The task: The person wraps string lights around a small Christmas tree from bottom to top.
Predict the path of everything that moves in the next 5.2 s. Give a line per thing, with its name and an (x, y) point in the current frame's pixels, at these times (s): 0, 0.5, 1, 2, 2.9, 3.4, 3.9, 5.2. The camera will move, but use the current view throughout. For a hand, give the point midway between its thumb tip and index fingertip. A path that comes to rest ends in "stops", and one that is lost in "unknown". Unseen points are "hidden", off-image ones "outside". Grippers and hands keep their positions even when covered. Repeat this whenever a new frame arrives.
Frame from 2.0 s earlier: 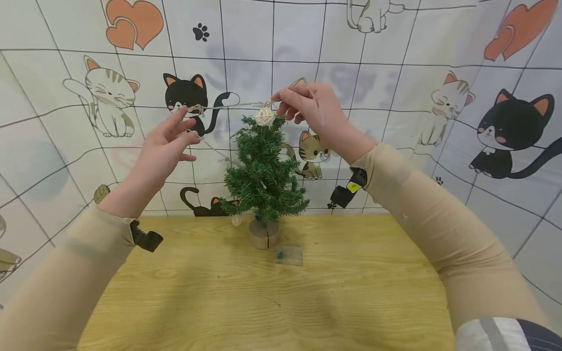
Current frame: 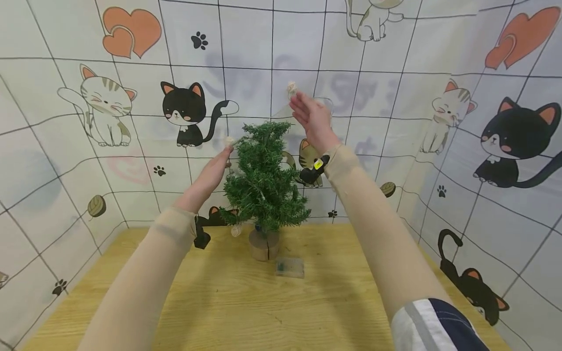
string lights with white woven balls: (292, 90) (304, 99) (314, 121) (317, 122) (294, 119) (283, 133) (295, 155) (254, 129)
left hand: (235, 147) (237, 150) (241, 155) (210, 141) (254, 116) (309, 124) (313, 137) (254, 80)
right hand: (302, 94) (311, 107) (319, 123) (329, 127) (311, 123) (297, 134) (297, 143) (272, 139)

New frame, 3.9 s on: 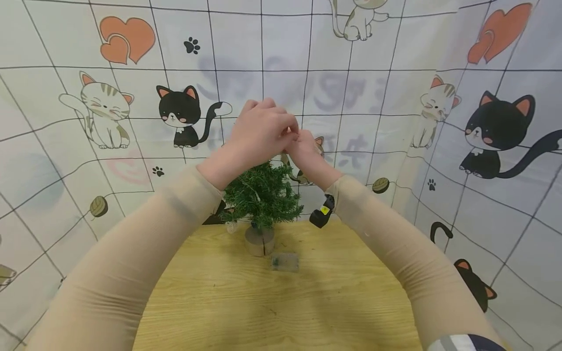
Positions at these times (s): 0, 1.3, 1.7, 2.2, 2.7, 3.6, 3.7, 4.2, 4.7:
string lights with white woven balls: (283, 152) (243, 129) (235, 130) (228, 130) (227, 131) (224, 135) (224, 136) (222, 141) (225, 145)
left hand: (297, 135) (239, 81) (222, 86) (205, 91) (199, 95) (199, 103) (200, 104) (206, 106) (211, 119)
right hand: (286, 141) (262, 138) (261, 143) (261, 146) (262, 146) (246, 125) (231, 116) (212, 115) (236, 110)

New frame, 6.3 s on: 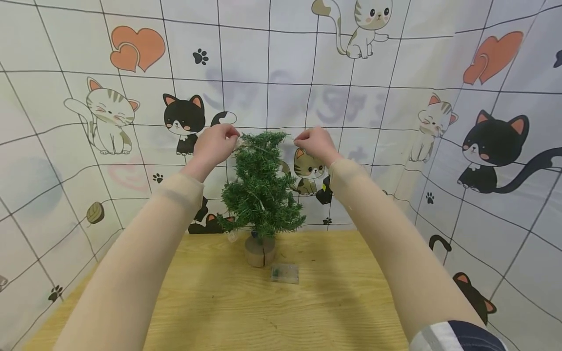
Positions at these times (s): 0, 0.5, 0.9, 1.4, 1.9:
right hand: (297, 142) (282, 162) stops

